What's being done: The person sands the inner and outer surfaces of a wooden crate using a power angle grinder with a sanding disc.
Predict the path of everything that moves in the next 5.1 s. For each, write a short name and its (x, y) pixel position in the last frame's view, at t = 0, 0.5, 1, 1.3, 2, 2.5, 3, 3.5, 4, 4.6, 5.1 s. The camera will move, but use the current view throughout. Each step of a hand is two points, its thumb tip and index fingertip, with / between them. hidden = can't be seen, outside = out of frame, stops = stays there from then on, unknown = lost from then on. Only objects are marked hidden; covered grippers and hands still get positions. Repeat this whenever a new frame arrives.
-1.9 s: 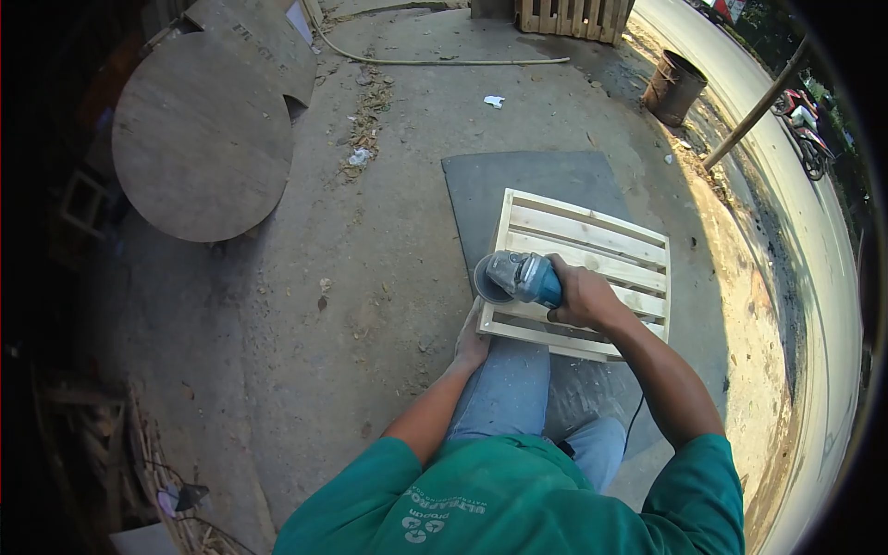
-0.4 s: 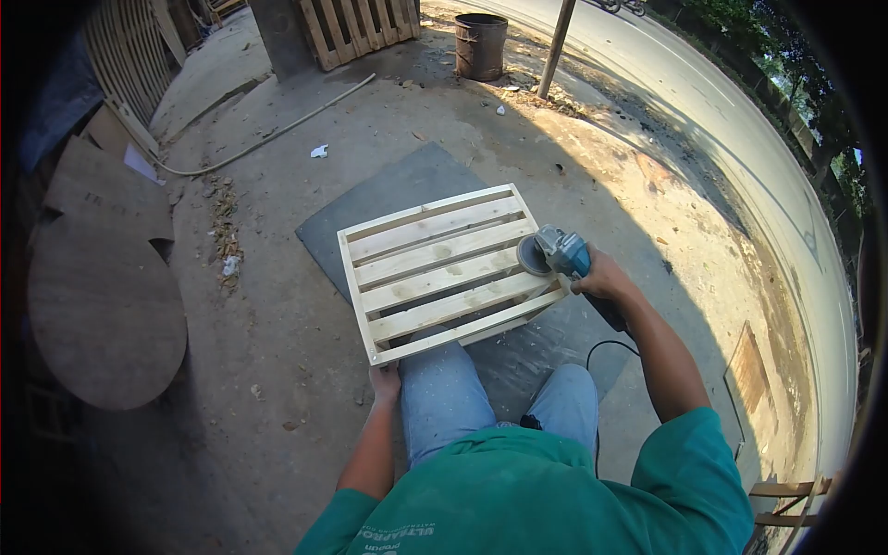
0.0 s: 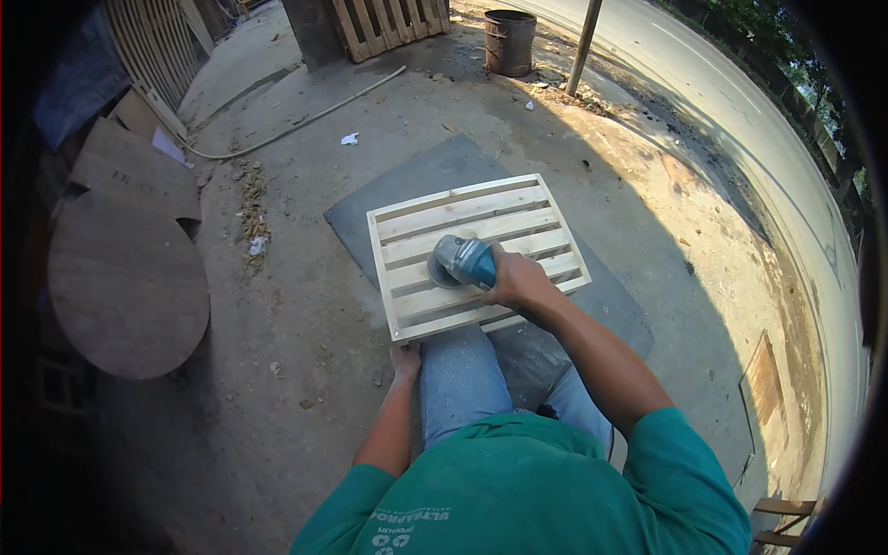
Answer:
blue angle grinder with sanding disc: (472, 262) (553, 252) (422, 255) (434, 250) (489, 234) (423, 231) (405, 223) (398, 260) (522, 195) (600, 248) (644, 310)
right hand: (491, 295)/(496, 261) (563, 288)/(573, 251) (444, 287)/(444, 251) (460, 278)/(456, 244) (501, 269)/(510, 233) (443, 262)/(443, 225) (430, 250)/(424, 215) (425, 278)/(413, 245) (532, 227)/(535, 193) (603, 278)/(610, 248) (640, 342)/(654, 307)

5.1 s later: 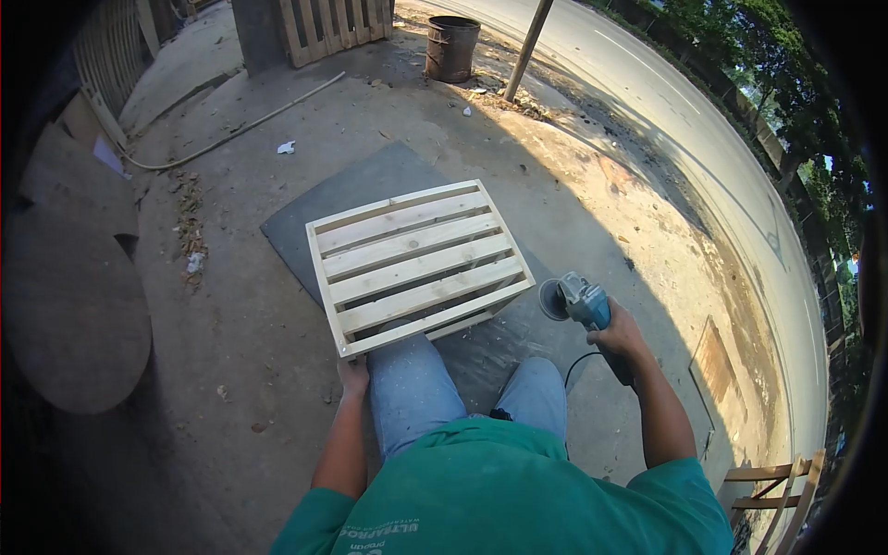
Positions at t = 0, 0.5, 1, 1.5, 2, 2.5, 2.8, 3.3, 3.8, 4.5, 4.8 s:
blue angle grinder with sanding disc: (591, 308) (460, 305) (426, 315) (520, 290) (382, 335) (522, 299) (598, 287) (556, 264) (499, 182) (651, 342) (669, 365)
left hand: (361, 352)/(353, 343) (362, 348)/(348, 336) (364, 349)/(351, 338) (362, 350)/(345, 334) (362, 350)/(342, 330) (362, 350)/(341, 330) (364, 351)/(349, 337) (361, 352)/(356, 345) (358, 349)/(351, 344) (359, 357)/(351, 350) (332, 349)/(308, 323)
right hand: (590, 339)/(600, 305) (473, 336)/(484, 298) (447, 347)/(450, 308) (524, 324)/(534, 289) (410, 364)/(400, 318) (532, 331)/(537, 295) (592, 313)/(602, 288) (557, 293)/(566, 262) (507, 209)/(514, 184) (638, 365)/(650, 342) (658, 368)/(660, 360)

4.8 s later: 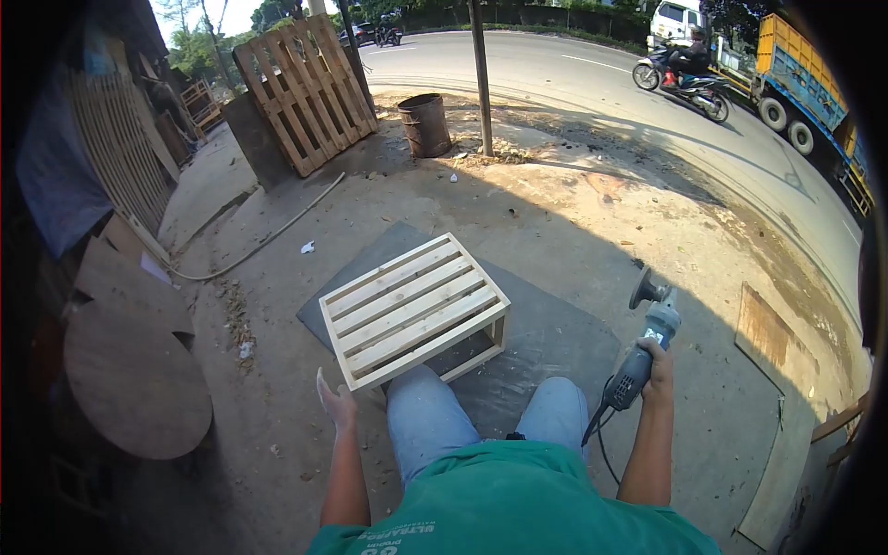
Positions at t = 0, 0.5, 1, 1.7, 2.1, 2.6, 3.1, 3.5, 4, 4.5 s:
blue angle grinder with sanding disc: (655, 334) (611, 341) (600, 348) (619, 357) (628, 362) (629, 361) (624, 358) (619, 348) (652, 387) (641, 419)
left hand: (343, 386)/(322, 367) (587, 422)/(596, 373) (572, 417)/(585, 376) (432, 325)/(426, 319) (437, 318)/(437, 310) (438, 322)/(435, 314) (607, 403)/(596, 400) (593, 407)/(588, 365) (420, 362)/(421, 318) (382, 297)/(383, 269)
right hand: (641, 341)/(645, 334) (599, 346)/(594, 344) (594, 351)/(585, 351) (625, 355)/(607, 351) (631, 364)/(616, 359) (630, 366)/(614, 362) (632, 356)/(617, 349) (599, 351)/(612, 338) (642, 400)/(655, 384) (629, 425)/(639, 417)

